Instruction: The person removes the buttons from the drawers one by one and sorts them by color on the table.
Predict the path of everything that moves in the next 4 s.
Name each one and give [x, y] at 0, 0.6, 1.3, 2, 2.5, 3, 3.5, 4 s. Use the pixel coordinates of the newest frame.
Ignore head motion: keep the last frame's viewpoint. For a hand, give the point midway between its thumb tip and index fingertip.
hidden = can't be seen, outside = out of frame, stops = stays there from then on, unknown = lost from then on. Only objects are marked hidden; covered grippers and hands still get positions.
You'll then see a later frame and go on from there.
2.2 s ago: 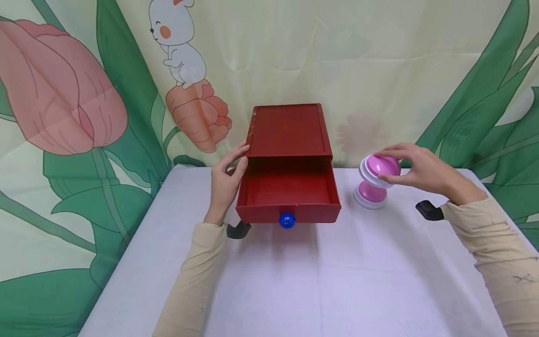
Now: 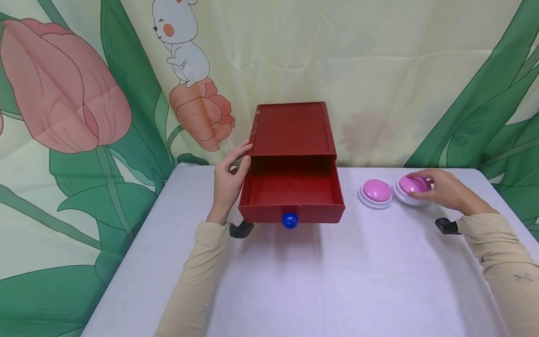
right hand: [411, 187] [409, 191] [409, 189] [404, 182] [392, 182] [382, 186] [375, 191] [366, 204]

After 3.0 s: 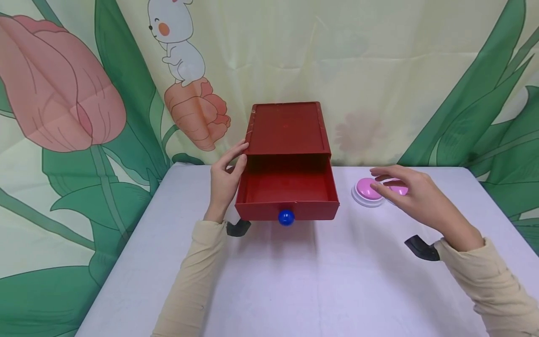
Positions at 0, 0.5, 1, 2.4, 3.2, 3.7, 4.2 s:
right hand: [375, 183] [368, 188] [359, 200] [310, 227] [292, 224] [286, 224] [286, 221]

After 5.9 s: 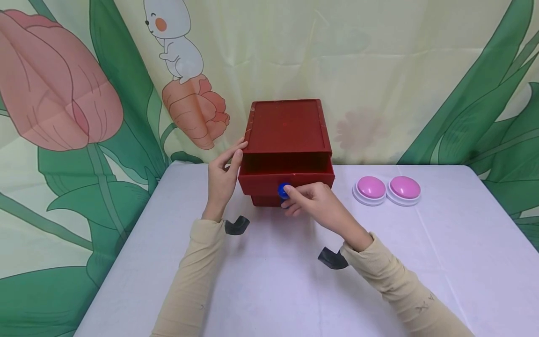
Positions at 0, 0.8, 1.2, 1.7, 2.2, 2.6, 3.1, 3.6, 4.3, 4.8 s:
red drawer with blue knob: [286, 181] [285, 171] [286, 167] stops
right hand: [285, 198] [285, 185] [285, 179] [284, 174] [288, 175] [294, 184] [290, 191] [287, 194] [286, 201] [287, 208]

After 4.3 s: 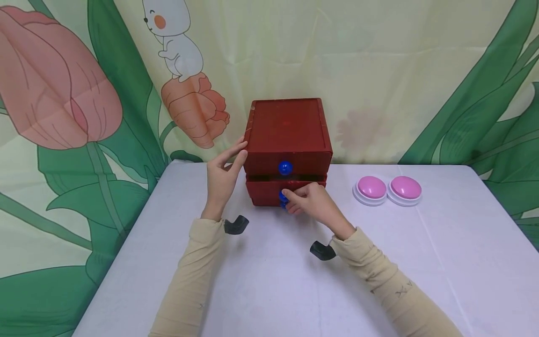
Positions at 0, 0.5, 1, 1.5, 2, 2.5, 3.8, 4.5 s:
red drawer with blue knob: [286, 190] [286, 195] [285, 199] [286, 202] [285, 207] [286, 211] stops
right hand: [286, 201] [287, 207] [287, 214] [286, 220] [286, 225] [286, 234] [289, 237] [297, 227]

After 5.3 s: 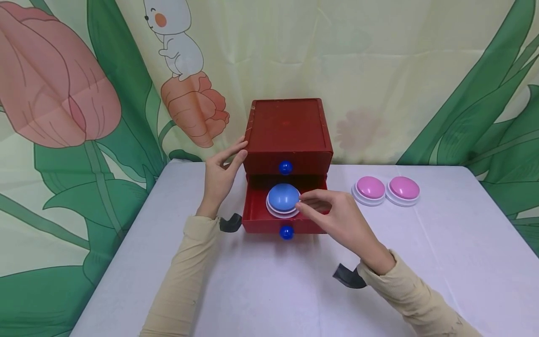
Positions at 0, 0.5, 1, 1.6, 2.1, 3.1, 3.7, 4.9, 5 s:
blue button with white base: [284, 199] [284, 199] [283, 198] [282, 198] [282, 198] [292, 195] [306, 192] [334, 190] [337, 190]
right hand: [301, 206] [295, 203] [287, 201] [282, 200] [283, 199] [291, 196] [305, 193] [336, 189] [339, 189]

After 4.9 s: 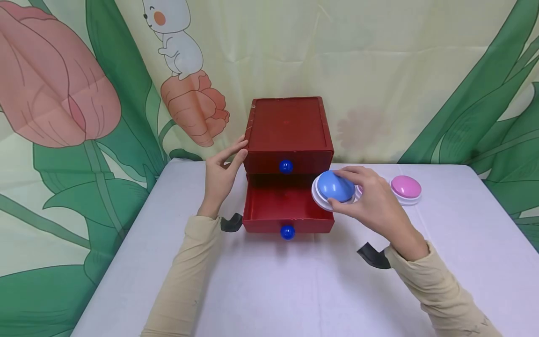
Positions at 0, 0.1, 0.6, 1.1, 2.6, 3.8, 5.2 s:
blue button with white base: [334, 190] [337, 190] [351, 188] [363, 190] [381, 211] [382, 217] [381, 217]
right hand: [336, 188] [339, 188] [355, 186] [366, 190] [384, 210] [384, 216] [365, 206]

